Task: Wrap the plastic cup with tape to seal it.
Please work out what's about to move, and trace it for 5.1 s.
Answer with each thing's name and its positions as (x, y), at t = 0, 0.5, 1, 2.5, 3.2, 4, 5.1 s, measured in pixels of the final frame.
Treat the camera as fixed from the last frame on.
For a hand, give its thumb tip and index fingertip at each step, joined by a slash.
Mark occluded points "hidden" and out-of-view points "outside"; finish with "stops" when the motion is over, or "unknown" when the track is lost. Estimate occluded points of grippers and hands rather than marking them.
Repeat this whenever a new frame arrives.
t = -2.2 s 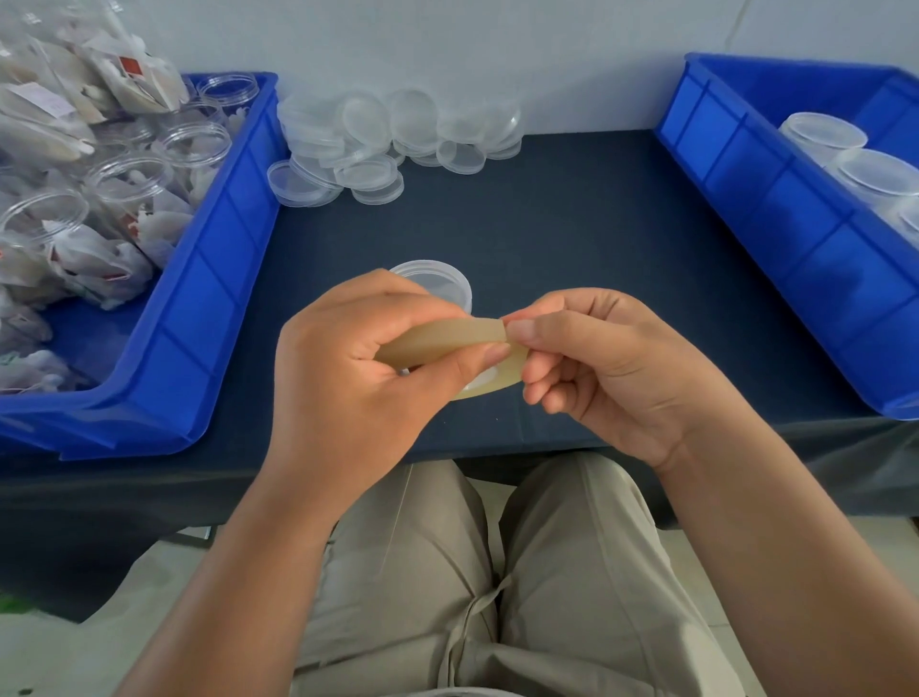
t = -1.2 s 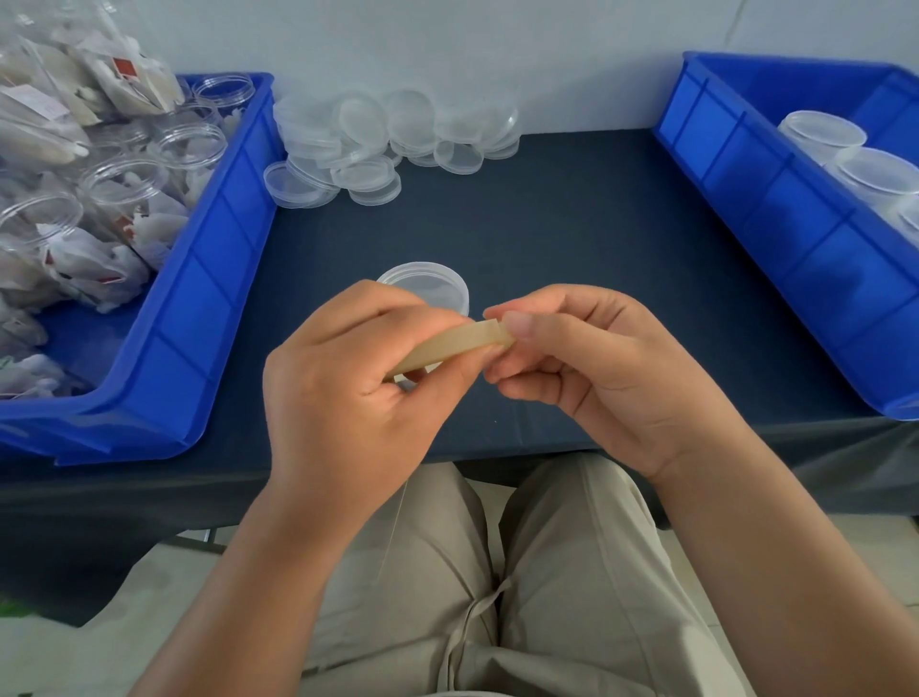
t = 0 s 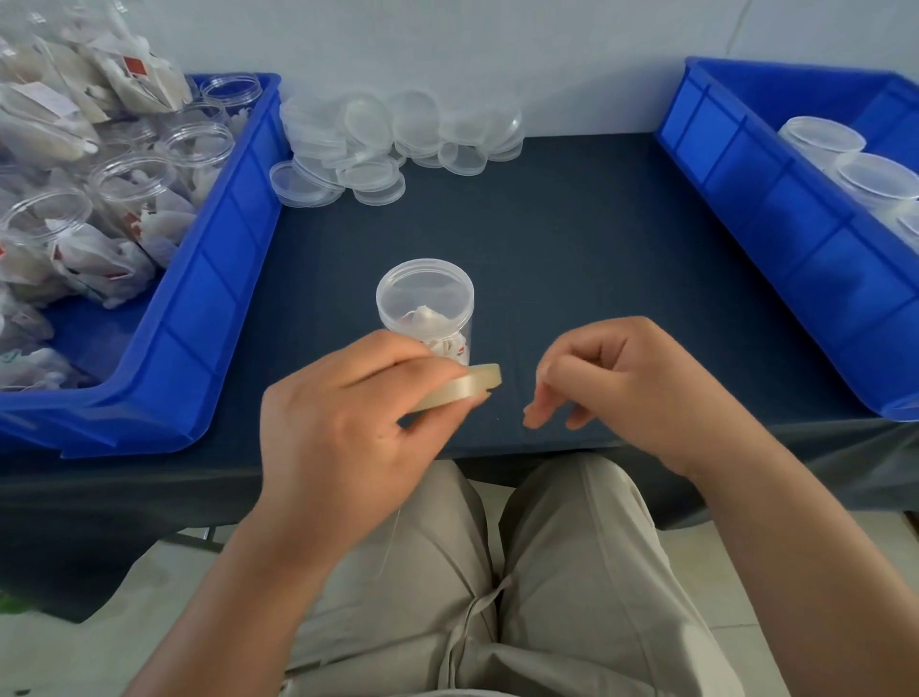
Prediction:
roll of yellowish tape: (448, 389) (453, 385) (456, 403) (521, 374) (518, 361) (515, 349) (518, 345)
lidded clear plastic cup of tea bags: (427, 313) (427, 313) (427, 313) (427, 313) (449, 356) (441, 366) (424, 396)
left hand: (474, 375)/(449, 372) (477, 368)/(455, 368) (481, 394)/(459, 385) (490, 369)/(507, 355) (444, 302)/(421, 277) (452, 293)/(410, 252) (425, 325)/(434, 307)
right hand: (540, 364)/(535, 408) (500, 367)/(501, 400) (535, 392)/(529, 421) (505, 390)/(477, 397) (510, 320)/(518, 355) (497, 313)/(499, 357) (518, 326)/(495, 321)

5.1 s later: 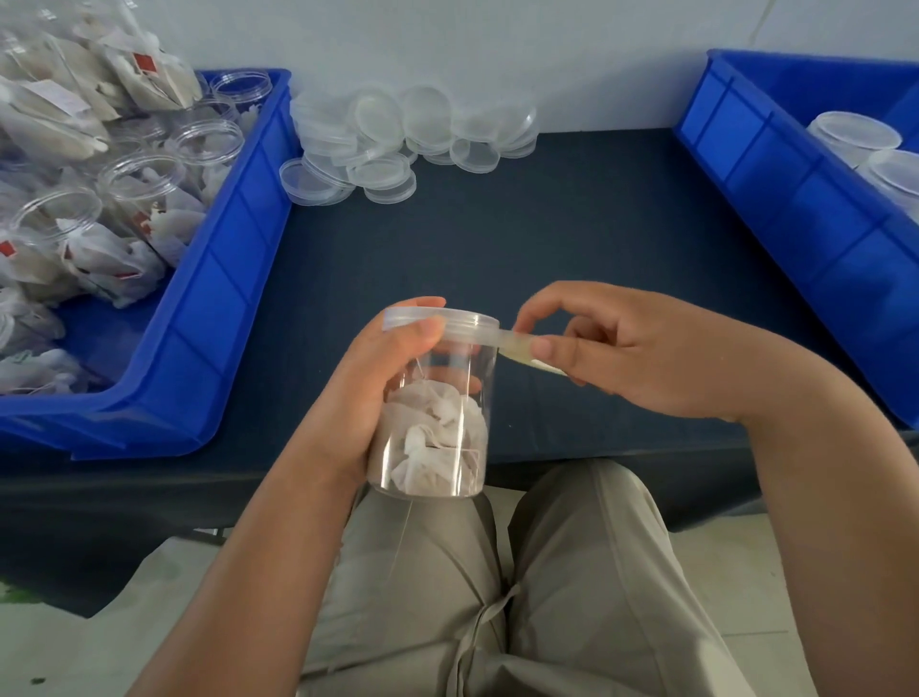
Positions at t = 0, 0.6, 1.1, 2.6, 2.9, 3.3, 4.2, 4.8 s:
roll of yellowish tape: (534, 355) (561, 389) (539, 368) (508, 337) (516, 370) (512, 358) (505, 331) hidden
lidded clear plastic cup of tea bags: (435, 405) (456, 397) (435, 404) (425, 393) (436, 409) (441, 402) (421, 387) (436, 387)
left hand: (438, 333)/(446, 312) (430, 311)/(442, 303) (441, 315)/(459, 328) (440, 290)/(450, 311) (424, 293)/(468, 335) (465, 327)/(439, 296) (439, 277)/(437, 284) (414, 270)/(448, 292)
right hand: (536, 337)/(511, 329) (515, 333)/(519, 349) (531, 336)/(506, 344) (526, 322)/(553, 364) (511, 328)/(548, 383) (494, 326)/(566, 380) (515, 321)/(488, 295) (502, 319)/(575, 368)

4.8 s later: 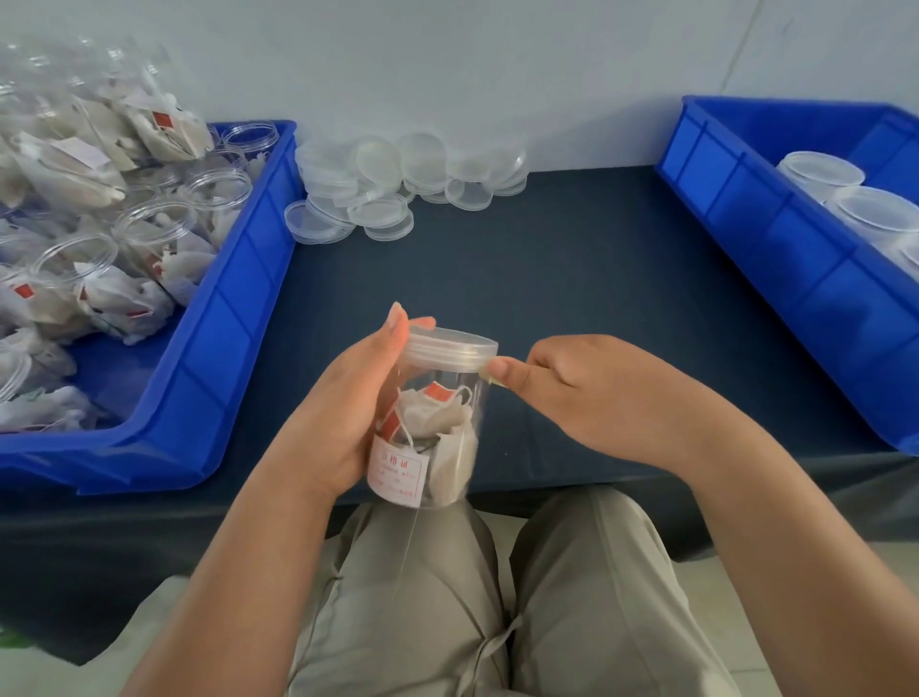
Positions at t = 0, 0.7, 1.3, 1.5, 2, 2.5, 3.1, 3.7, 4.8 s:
roll of yellowish tape: hidden hidden (543, 373) (511, 376) (501, 380) (494, 362) (496, 368) (497, 374) (554, 353)
lidded clear plastic cup of tea bags: (431, 418) (423, 419) (443, 430) (430, 430) (422, 426) (413, 447) (434, 434) (429, 409) (434, 388)
left hand: (409, 310)/(442, 327) (436, 333)/(421, 316) (401, 321)/(439, 329) (451, 358)/(421, 323) (471, 384)/(409, 301) (405, 359)/(440, 355) (395, 329)/(437, 335) (459, 373)/(414, 309) (405, 338)/(401, 309)
right hand: (492, 353)/(565, 397) (488, 364)/(531, 401) (483, 356)/(546, 394) (461, 363)/(535, 398) (461, 378)/(530, 407) (482, 360)/(505, 387) (488, 364)/(537, 406) (467, 373)/(523, 410) (470, 357)/(475, 375)

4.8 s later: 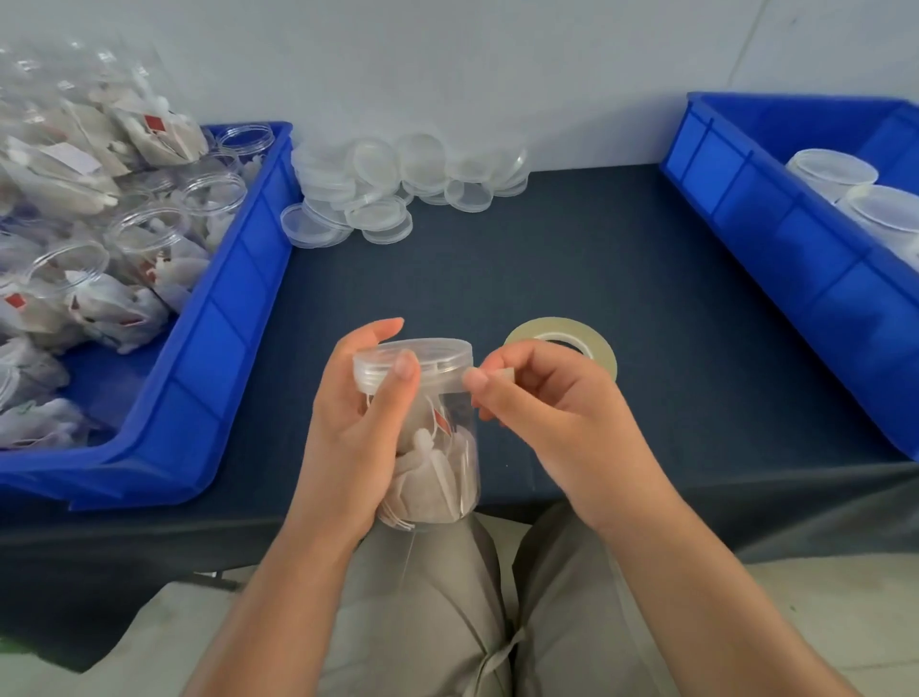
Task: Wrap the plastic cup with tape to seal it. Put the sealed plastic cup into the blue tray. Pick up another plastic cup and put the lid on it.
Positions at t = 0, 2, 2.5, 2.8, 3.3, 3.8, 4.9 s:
lidded clear plastic cup of tea bags: (421, 434) (790, 130) hidden hidden hidden (779, 142) (779, 142)
clear plastic cup of tea bags: (98, 297) (98, 297) (98, 297) (98, 297) (102, 322) (283, 298) (395, 318)
translucent round plastic lid: (376, 214) (376, 214) (376, 214) (376, 214) (376, 214) (376, 214) (409, 263)
right hand: (467, 373)/(474, 391) (767, 120)/(823, 144) unknown

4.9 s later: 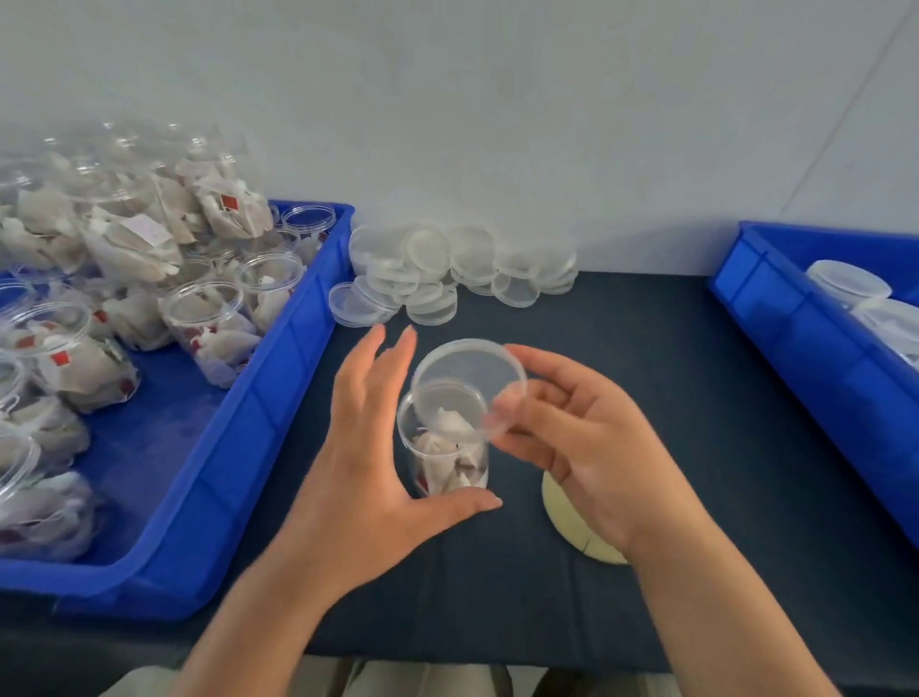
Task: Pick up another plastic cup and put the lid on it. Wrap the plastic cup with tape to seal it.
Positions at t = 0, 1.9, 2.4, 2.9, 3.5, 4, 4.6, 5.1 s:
roll of yellowish tape: (586, 514) (586, 514) (586, 514) (586, 514) (617, 503) (628, 630) (562, 561) (546, 558)
clear plastic cup of tea bags: (447, 447) hidden hidden (508, 683) (463, 520) (513, 518) stops
translucent round plastic lid: (468, 389) hidden hidden (510, 671) (458, 489) (513, 519) stops

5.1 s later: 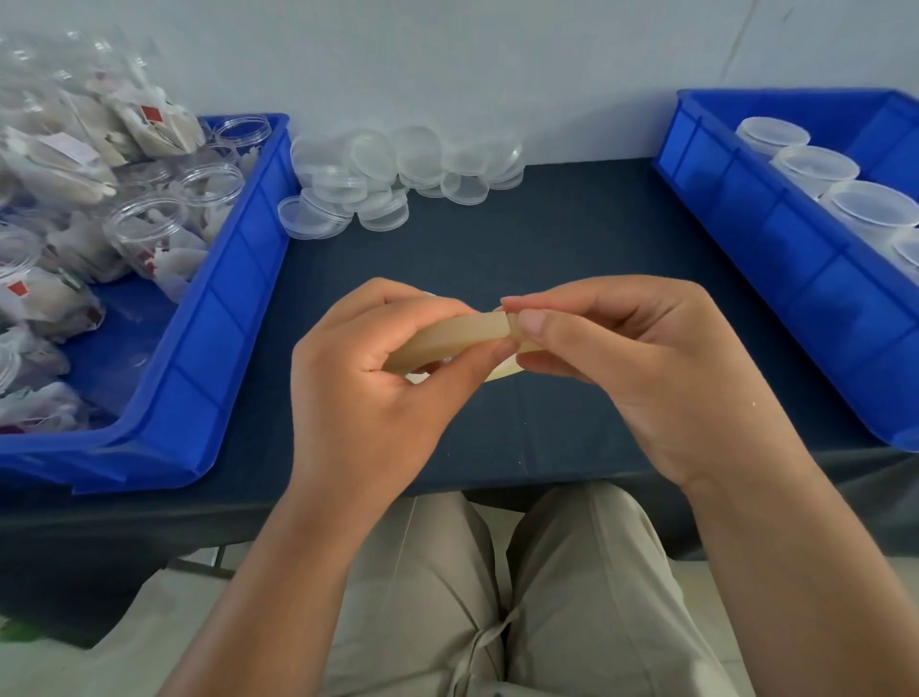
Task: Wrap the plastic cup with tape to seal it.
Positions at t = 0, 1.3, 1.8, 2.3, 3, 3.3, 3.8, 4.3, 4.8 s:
roll of yellowish tape: (459, 345) (467, 369) (467, 371) stops
left hand: (506, 337)/(481, 319) (514, 358)/(506, 341) (507, 360)/(499, 341) (512, 368)/(507, 344) (503, 364)/(489, 347) stops
right hand: (529, 321)/(510, 317) (527, 346)/(509, 343) (525, 342)/(506, 343) (513, 353)/(503, 348) (525, 348)/(502, 344) (520, 341)/(502, 347) (504, 355)/(501, 354) stops

